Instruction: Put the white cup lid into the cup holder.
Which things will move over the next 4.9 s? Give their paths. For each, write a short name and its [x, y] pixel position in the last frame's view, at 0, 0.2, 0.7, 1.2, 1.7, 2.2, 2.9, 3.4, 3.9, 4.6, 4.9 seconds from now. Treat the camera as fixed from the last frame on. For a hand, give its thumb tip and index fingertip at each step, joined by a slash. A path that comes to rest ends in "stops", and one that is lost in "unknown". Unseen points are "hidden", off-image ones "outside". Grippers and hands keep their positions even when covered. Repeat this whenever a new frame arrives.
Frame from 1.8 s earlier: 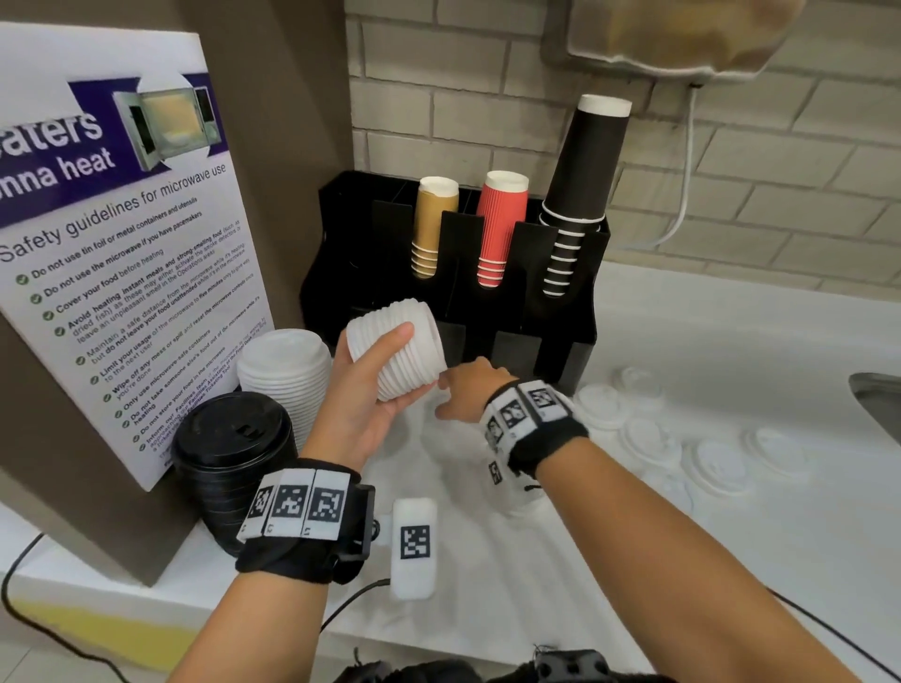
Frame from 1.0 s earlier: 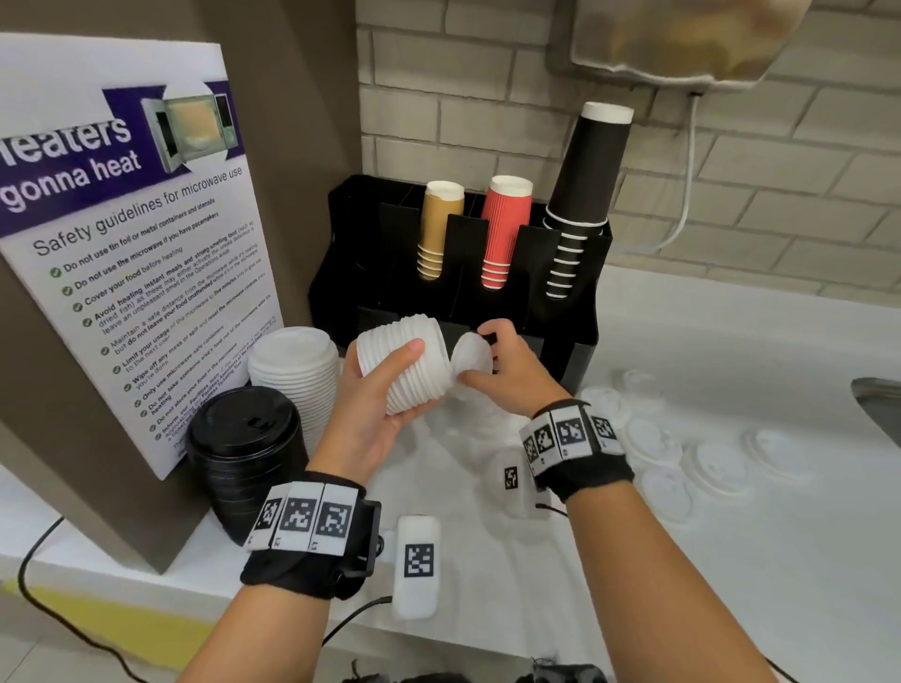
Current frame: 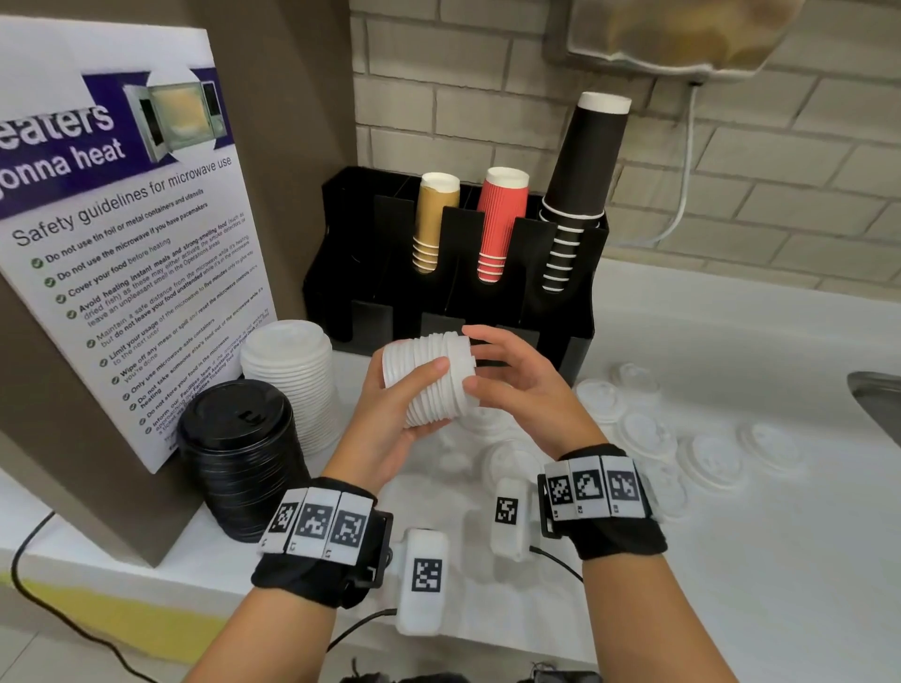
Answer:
stack of small white cup lids: [428, 377] [426, 374] [429, 371] [442, 421] [445, 452] [442, 446] stops
white cup lid: [510, 463] [510, 463] [510, 463] [510, 463] [510, 463] [510, 463] [514, 435] [450, 427] [440, 428] [444, 425] hidden
left hand: [441, 366]/[423, 340] [438, 358]/[420, 337] [440, 355]/[422, 334] [429, 379]/[445, 397] [442, 395]/[431, 418] [443, 492]/[427, 397] [450, 469]/[439, 410] [454, 475]/[430, 397] [446, 473]/[428, 396] [414, 421]/[415, 429] [410, 421]/[409, 408]
right hand: [463, 381]/[460, 329] [461, 377]/[466, 325] [461, 378]/[464, 325] [446, 406]/[464, 381] [446, 456]/[456, 414] [511, 440]/[505, 406] [503, 463]/[507, 403] [443, 459]/[452, 396] [437, 454]/[430, 402] [449, 466]/[449, 397] [463, 455]/[463, 388]

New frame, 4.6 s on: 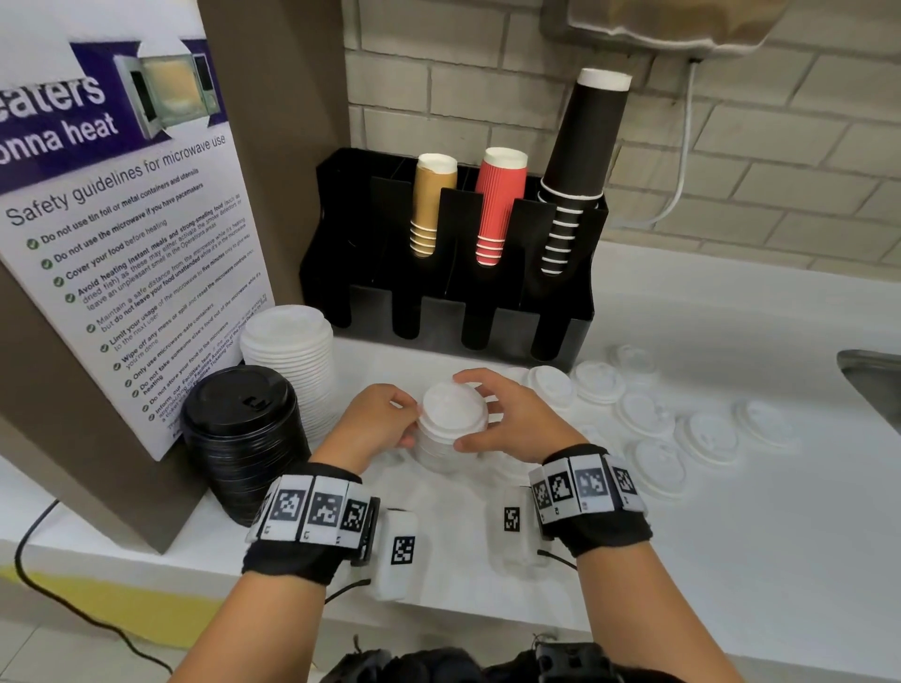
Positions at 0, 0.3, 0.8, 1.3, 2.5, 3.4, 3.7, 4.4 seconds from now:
white cup lid: [507, 463] [507, 463] [510, 438] [458, 398] hidden hidden hidden hidden
white cup lid: [488, 389] [488, 389] [488, 389] hidden [486, 370] [453, 396] [451, 396] hidden
left hand: [417, 405]/[419, 412] [413, 404]/[411, 392] [459, 450]/[439, 375] [460, 448]/[432, 369] [462, 440]/[440, 380] [460, 446]/[437, 391] [459, 445]/[436, 389] [461, 439]/[440, 374]
right hand: [453, 447]/[452, 380] [467, 437]/[466, 371] [518, 467]/[509, 414] [454, 416]/[455, 374] [482, 396]/[481, 356] [442, 417]/[436, 384] [439, 425]/[438, 382] [535, 387]/[538, 365]

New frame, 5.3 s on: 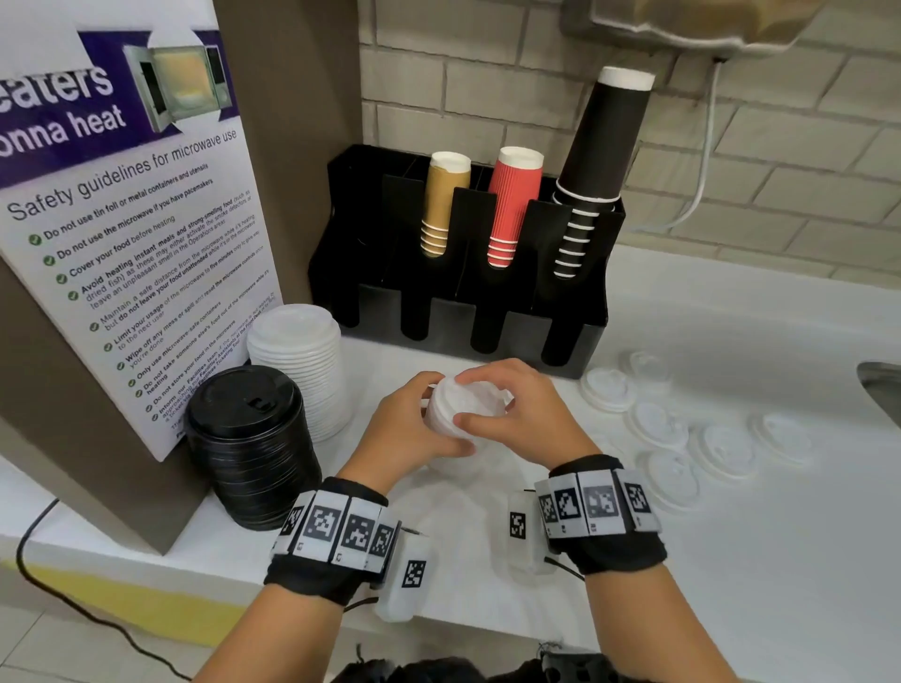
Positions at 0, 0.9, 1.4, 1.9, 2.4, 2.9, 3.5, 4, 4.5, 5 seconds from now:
stack of small white cup lids: [459, 423] [457, 421] [459, 420] [457, 422] [457, 422] [462, 421] [472, 425] [498, 428] [504, 424] [511, 430]
white cup lid: [518, 395] [518, 395] [516, 381] [469, 398] [465, 398] hidden hidden hidden hidden hidden
white cup lid: [672, 477] [672, 477] [672, 477] [672, 477] [672, 477] [672, 477] [583, 433] [522, 413] [526, 407] hidden
white cup lid: hidden hidden hidden hidden hidden hidden hidden [686, 476] [686, 476] [660, 469]
left hand: [475, 450]/[457, 387] [472, 446]/[449, 381] [471, 441]/[447, 373] [476, 445]/[453, 386] [473, 445]/[451, 382] [478, 441]/[457, 372] [486, 445]/[466, 378] [519, 457]/[499, 391] [530, 448]/[506, 378] [528, 450]/[505, 383]
right hand: [454, 420]/[454, 378] [511, 371]/[518, 361] [508, 384]/[520, 365] [463, 405]/[472, 374] [448, 417]/[456, 371] [502, 388]/[510, 361] [564, 439]/[573, 402] [500, 418]/[512, 374] [503, 415]/[514, 372] [645, 490]/[648, 447]

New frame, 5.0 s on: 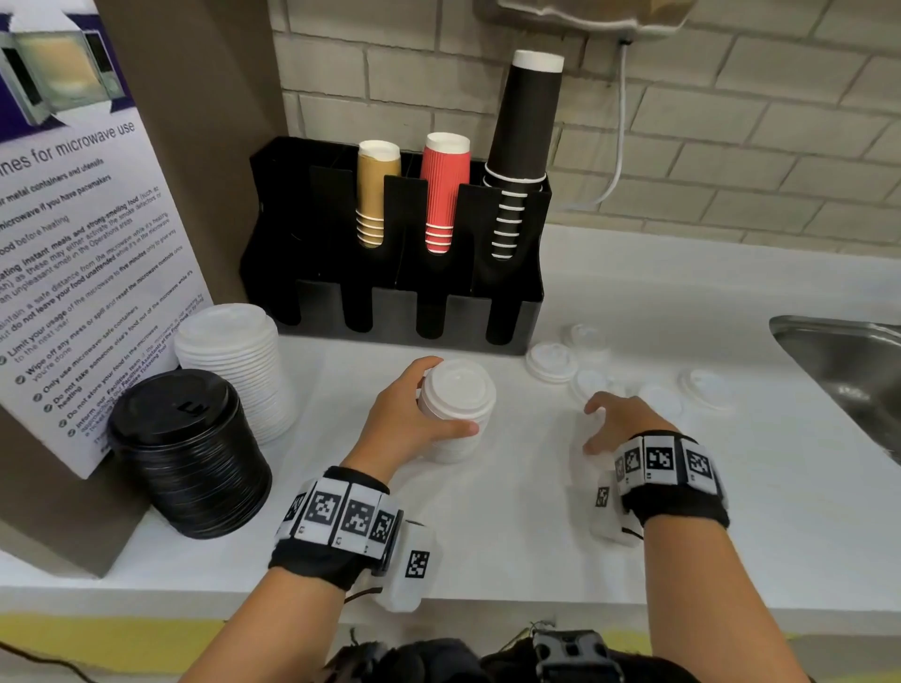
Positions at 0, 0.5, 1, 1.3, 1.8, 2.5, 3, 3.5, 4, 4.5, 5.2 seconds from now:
white cup lid: [597, 428] [488, 374] [477, 380] [472, 379] hidden hidden hidden hidden hidden hidden hidden
white cup lid: [594, 386] [594, 386] [594, 386] [594, 386] [580, 375] [561, 360] [476, 378] [469, 379] [471, 377] hidden hidden
white cup lid: [552, 362] [552, 362] [552, 362] [552, 362] [552, 362] [552, 362] [552, 362] [552, 362] [545, 365] [538, 368] [497, 364]
left hand: [474, 425]/[448, 364] [486, 427]/[457, 366] [489, 428]/[463, 368] [487, 427]/[459, 369] [486, 420]/[460, 358] [485, 423]/[459, 360] [488, 424]/[457, 358] [485, 426]/[460, 361] [486, 426]/[457, 361] [489, 418]/[466, 356] [490, 420]/[466, 356]
right hand: [588, 451]/[589, 411] [482, 379]/[493, 345] [463, 399]/[461, 351] [459, 404]/[453, 353] [552, 385]/[577, 363] [554, 365]/[563, 344] [470, 395]/[477, 352] [459, 397]/[456, 349] [458, 397]/[455, 353] [528, 384]/[545, 368] [499, 372]/[500, 337]

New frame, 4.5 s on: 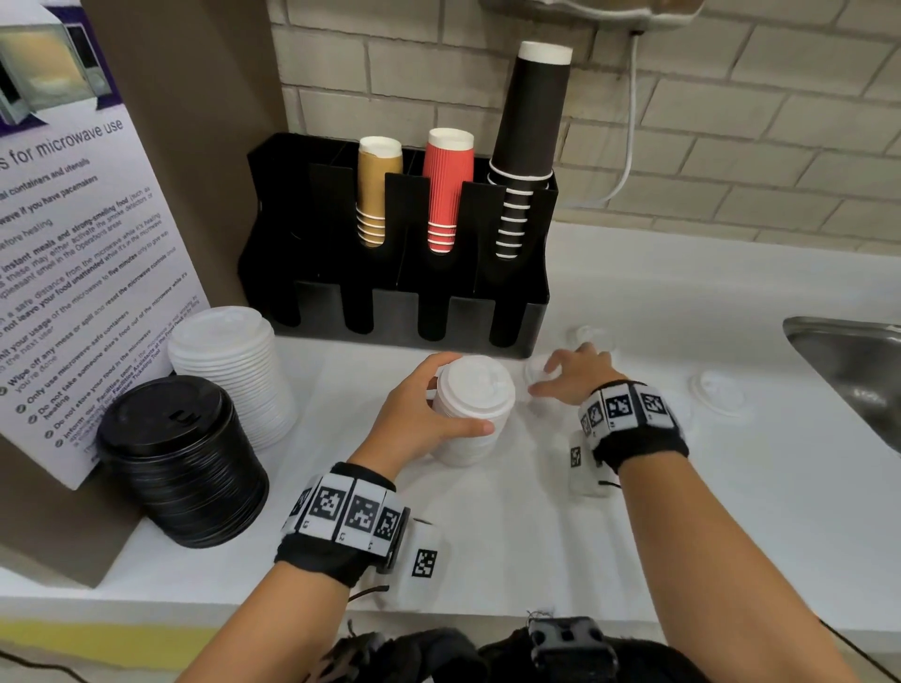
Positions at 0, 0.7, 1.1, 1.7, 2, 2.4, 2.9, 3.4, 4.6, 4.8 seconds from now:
white cup lid: [543, 372] [500, 370] [483, 385] [476, 380] hidden hidden hidden hidden hidden hidden
white cup lid: [666, 412] [666, 412] [666, 412] [666, 412] [643, 397] [614, 377] [580, 354] [488, 371] hidden hidden
right hand: [533, 389]/[550, 371] [503, 378]/[504, 342] [479, 402]/[471, 354] [465, 404]/[456, 358] [593, 387]/[618, 362] [653, 411]/[641, 385] [574, 362]/[584, 333] [477, 388]/[480, 341] [571, 362]/[579, 348] [606, 405]/[614, 380]

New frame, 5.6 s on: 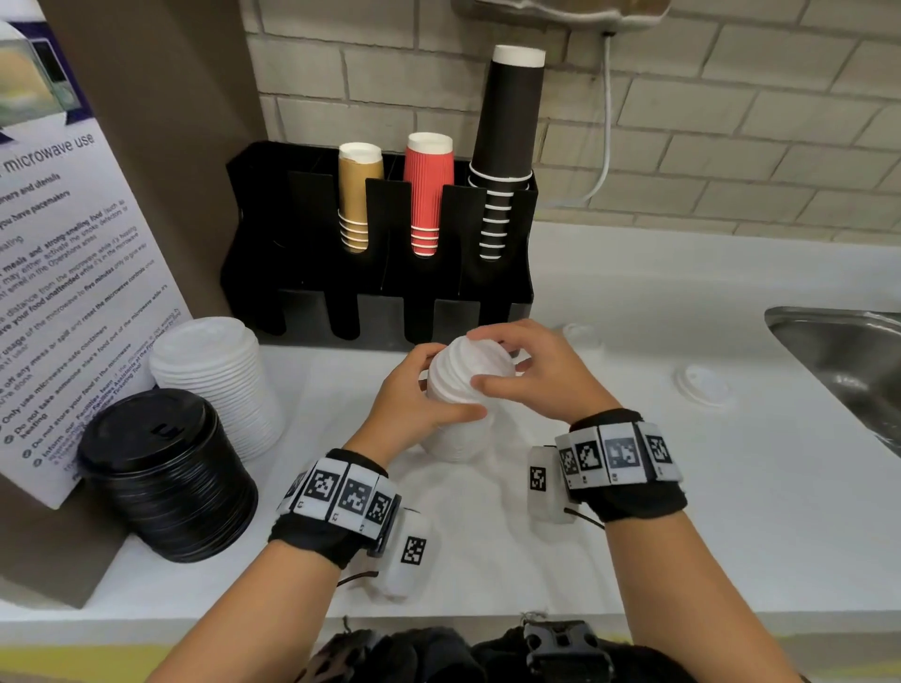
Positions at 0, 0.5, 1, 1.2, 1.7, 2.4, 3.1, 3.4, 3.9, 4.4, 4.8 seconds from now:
white cup lid: [704, 386] [704, 386] [662, 365] [646, 357] [609, 339] [462, 363] hidden hidden hidden hidden hidden
white cup lid: [580, 339] [580, 339] [580, 339] [580, 339] [580, 339] [580, 339] [562, 320] [553, 311] [537, 295] [472, 357] [469, 360]
right hand: [473, 380]/[467, 335] [456, 390]/[445, 352] [650, 363]/[695, 360] [681, 406]/[675, 389] [598, 326]/[601, 314] [452, 378]/[452, 341] [561, 310]/[575, 300] [552, 345]/[567, 316] [534, 308]/[547, 281] [462, 387]/[459, 334] [465, 394]/[453, 347]

